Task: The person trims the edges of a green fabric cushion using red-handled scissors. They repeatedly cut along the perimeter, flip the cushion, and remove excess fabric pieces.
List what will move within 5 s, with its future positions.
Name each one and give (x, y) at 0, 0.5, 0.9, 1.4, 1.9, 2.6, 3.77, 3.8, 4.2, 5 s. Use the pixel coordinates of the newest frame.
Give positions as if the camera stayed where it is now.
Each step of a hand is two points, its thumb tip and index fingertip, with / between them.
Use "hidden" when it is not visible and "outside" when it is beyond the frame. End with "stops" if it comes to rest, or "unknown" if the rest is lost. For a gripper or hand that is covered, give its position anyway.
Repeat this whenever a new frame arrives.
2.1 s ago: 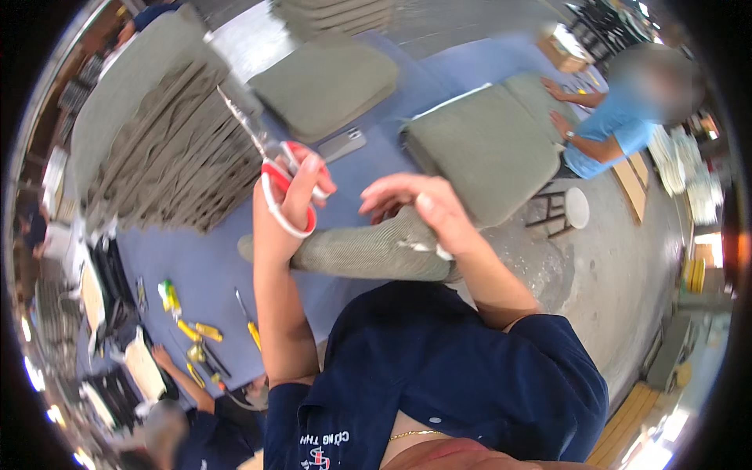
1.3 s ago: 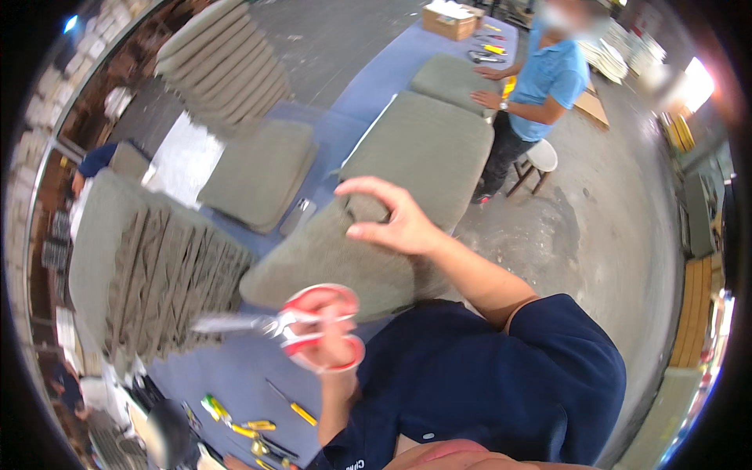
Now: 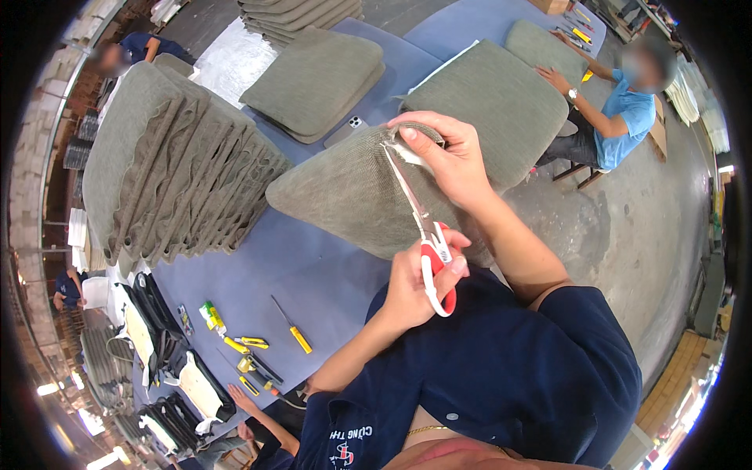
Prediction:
red-handled scissors: (425, 229) (277, 242) (278, 237) (268, 261) (269, 250) (256, 231) (346, 268) (346, 268) (343, 262) (339, 258)
green fabric cushion: (358, 200) (354, 233) (363, 248) (338, 280) (343, 268) (346, 234) (278, 276) stops
left hand: (461, 260)/(461, 248) (312, 230)/(289, 240) (317, 250)/(289, 248) (296, 272)/(275, 262) (293, 259)/(274, 250) (285, 240)/(263, 230) (382, 286)/(406, 272) (380, 286)/(404, 268) (370, 275)/(398, 261) (365, 272)/(394, 256)
right hand: (404, 132)/(390, 126) (394, 173)/(383, 152) (389, 167)/(387, 157) (355, 227)/(365, 208) (403, 238)/(404, 199) (350, 143)/(338, 129) (261, 227)/(251, 219) (260, 227)/(250, 218) stops

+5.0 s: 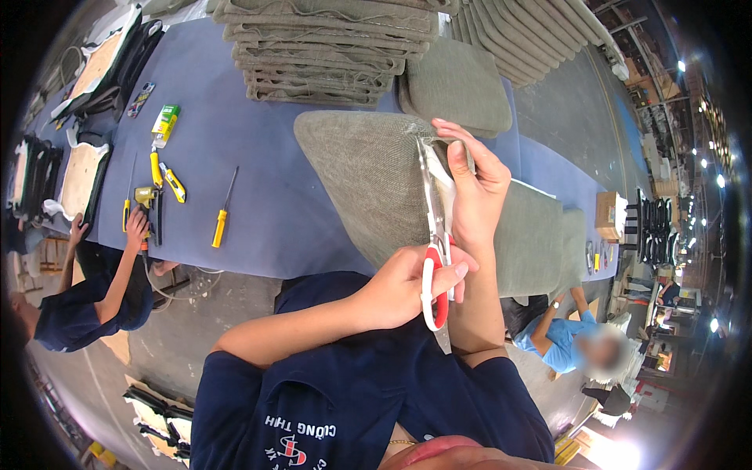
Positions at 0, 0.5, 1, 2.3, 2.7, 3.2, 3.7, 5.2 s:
red-handled scissors: (436, 233) (437, 236) (451, 231) (297, 211) (343, 242) (319, 234) (314, 238) (301, 242)
green fabric cushion: (376, 182) (372, 187) (367, 187) (386, 233) (388, 244) stops
left hand: (463, 266)/(473, 272) (462, 265)/(473, 272) (482, 269)/(495, 267) (235, 189)/(232, 181) (274, 216)/(262, 209) (252, 216)/(239, 203) (251, 225)/(237, 208) (230, 217)/(229, 203)
right hand: (443, 145)/(437, 131) (437, 153)/(433, 137) (437, 151)/(431, 137) (459, 187)/(445, 182) (454, 200)/(441, 191) (458, 200)/(444, 191) (463, 201)/(448, 192) (473, 196)/(458, 187)

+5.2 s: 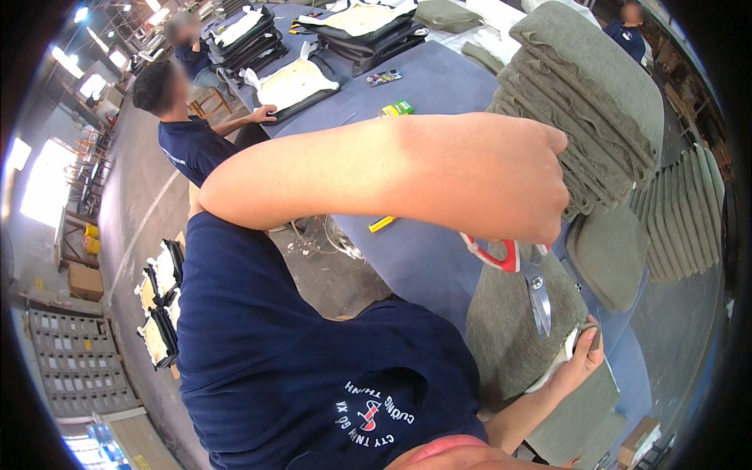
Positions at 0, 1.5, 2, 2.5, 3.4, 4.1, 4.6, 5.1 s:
red-handled scissors: (531, 268) (563, 246) (567, 254) (575, 252) (576, 259) (590, 301) (595, 305) (589, 290)
green fabric cushion: (517, 325) (535, 332) (537, 334) (535, 324) (515, 304) (513, 289) (515, 289) (518, 301)
left hand: (501, 222)/(510, 215) (537, 186)/(589, 207) (548, 193)/(592, 213) (578, 199)/(592, 206) (559, 214)/(578, 215) (560, 318)/(584, 276) (565, 320)/(591, 283) (569, 322)/(588, 280)
right hand: (592, 330)/(584, 319) (563, 319)/(561, 307) (564, 320)/(562, 307) (563, 318)/(564, 307) (581, 321)/(579, 312) (590, 317)/(584, 318) (594, 326)/(589, 327) (596, 320)/(593, 325)

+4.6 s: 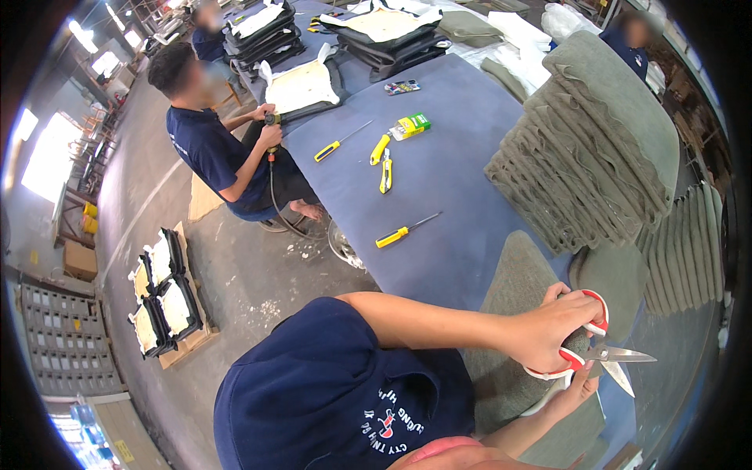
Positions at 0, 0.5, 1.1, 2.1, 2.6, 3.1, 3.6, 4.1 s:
red-handled scissors: (593, 351) (590, 338) (590, 347) (589, 342) (591, 340) (590, 328) (568, 350) (551, 375)
green fabric cushion: (517, 323) (518, 335) (519, 336) (518, 336) (518, 338) (522, 342) (537, 322) (555, 323)
left hand: (563, 363)/(592, 331) (568, 366)/(591, 329) (565, 370)/(590, 334) (568, 365)/(589, 329) (569, 362)/(590, 326) (576, 357)/(593, 317) (574, 378)/(561, 385) (560, 407)/(553, 413)
right hand: (588, 366)/(583, 365) (591, 361)/(587, 364) (589, 362)/(586, 368) (593, 363)/(586, 358) (596, 360)/(592, 355) (595, 353)/(598, 344) (606, 342)/(609, 332) (585, 325)/(592, 315)

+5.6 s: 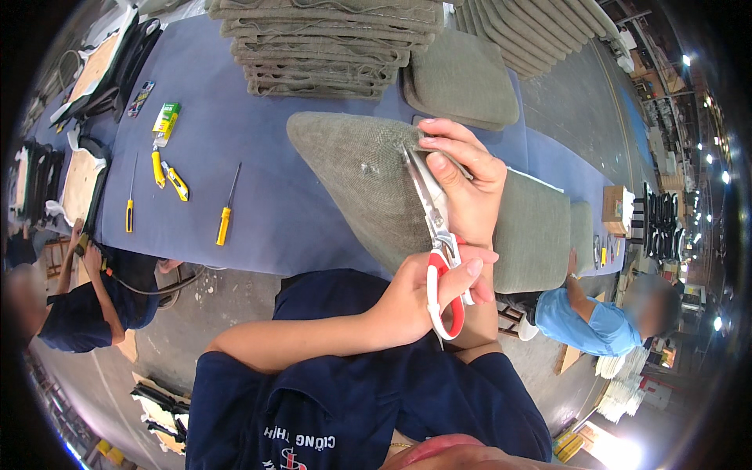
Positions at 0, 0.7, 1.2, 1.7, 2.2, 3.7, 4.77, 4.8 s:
red-handled scissors: (441, 237) (443, 236) (452, 234) (450, 228) (446, 222) (294, 148) (259, 171) (259, 175)
green fabric cushion: (376, 188) (373, 188) (374, 185) (373, 184) (368, 186) (400, 243) (377, 213) (374, 217)
left hand: (476, 262)/(493, 264) (490, 259)/(504, 264) (494, 285)/(505, 256) (498, 277)/(508, 259) (501, 266)/(514, 237) (380, 196)/(344, 164) (307, 197)/(279, 196) (308, 201)/(280, 200)
right hand: (419, 161)/(419, 139) (418, 168)/(412, 149) (422, 160)/(415, 138) (424, 157)/(417, 135) (413, 163)/(410, 141) (460, 215)/(459, 183) (487, 224)/(468, 218) (489, 223)/(469, 217)

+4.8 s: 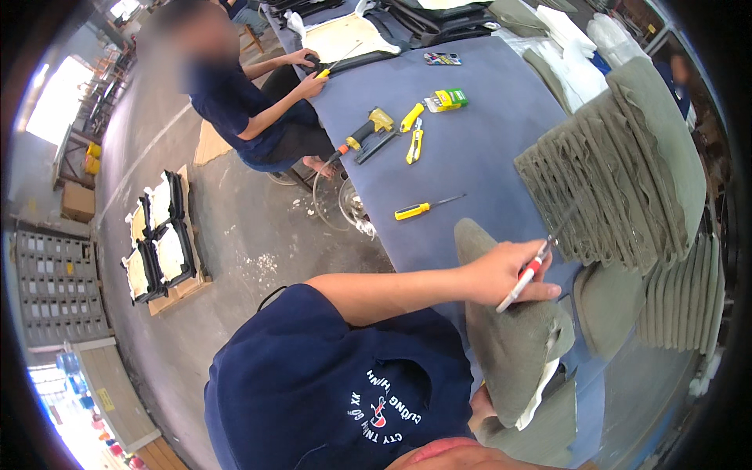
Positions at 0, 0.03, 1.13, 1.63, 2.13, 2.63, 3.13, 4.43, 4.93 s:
red-handled scissors: (544, 250) (542, 252) (451, 230) (462, 218) (459, 220) (455, 218) (476, 240) (457, 205) (464, 197)
green fabric cushion: (517, 329) (514, 329) (508, 311) (514, 318) (512, 325) (505, 322) (506, 329) (454, 320) (526, 309)
left hand: (551, 295)/(534, 273) (549, 297)/(532, 275) (467, 244)/(458, 255) (474, 239)/(460, 243) (473, 240)/(460, 243) (469, 238)/(459, 244) (476, 258)/(465, 246) (463, 223)/(455, 223) (474, 210)/(468, 213)
right hand: (537, 400)/(530, 385) (539, 400)/(532, 385) (605, 375)/(588, 369) (609, 394)/(600, 387) (599, 407)/(594, 393) (575, 405)/(589, 388) (554, 452)/(598, 386) (612, 368)/(599, 339) (604, 360)/(588, 347)

